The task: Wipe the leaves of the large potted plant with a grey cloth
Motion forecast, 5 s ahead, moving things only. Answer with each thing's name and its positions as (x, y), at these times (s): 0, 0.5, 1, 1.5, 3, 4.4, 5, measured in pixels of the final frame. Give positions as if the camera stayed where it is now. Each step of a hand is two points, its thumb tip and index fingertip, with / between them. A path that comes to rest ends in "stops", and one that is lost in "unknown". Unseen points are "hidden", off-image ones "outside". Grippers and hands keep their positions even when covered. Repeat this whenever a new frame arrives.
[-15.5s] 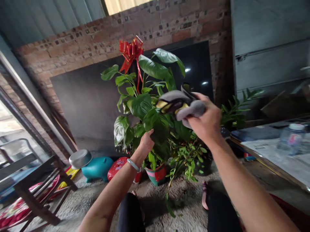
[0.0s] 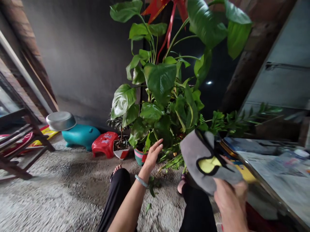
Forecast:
grey and yellow cloth: (206, 162) (197, 159) (185, 166) (166, 170) (185, 125) (188, 161) (163, 142)
left hand: (162, 146)/(162, 141) (147, 148)/(155, 142) (144, 149)/(153, 143) (149, 157)/(155, 149) (158, 144)/(159, 140) unknown
right hand: (206, 160)/(209, 151) (204, 159)/(202, 143) (191, 166)/(191, 154) (178, 163)/(174, 165) (182, 134)/(186, 123) (203, 164)/(193, 150) (175, 147)/(169, 138)

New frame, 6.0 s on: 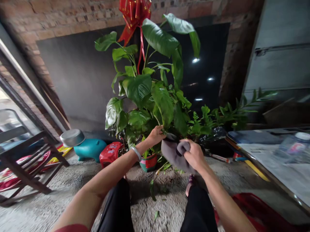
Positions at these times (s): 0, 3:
grey and yellow cloth: (176, 153) (149, 161)
right hand: (187, 148)/(182, 139) (155, 161)/(153, 153)

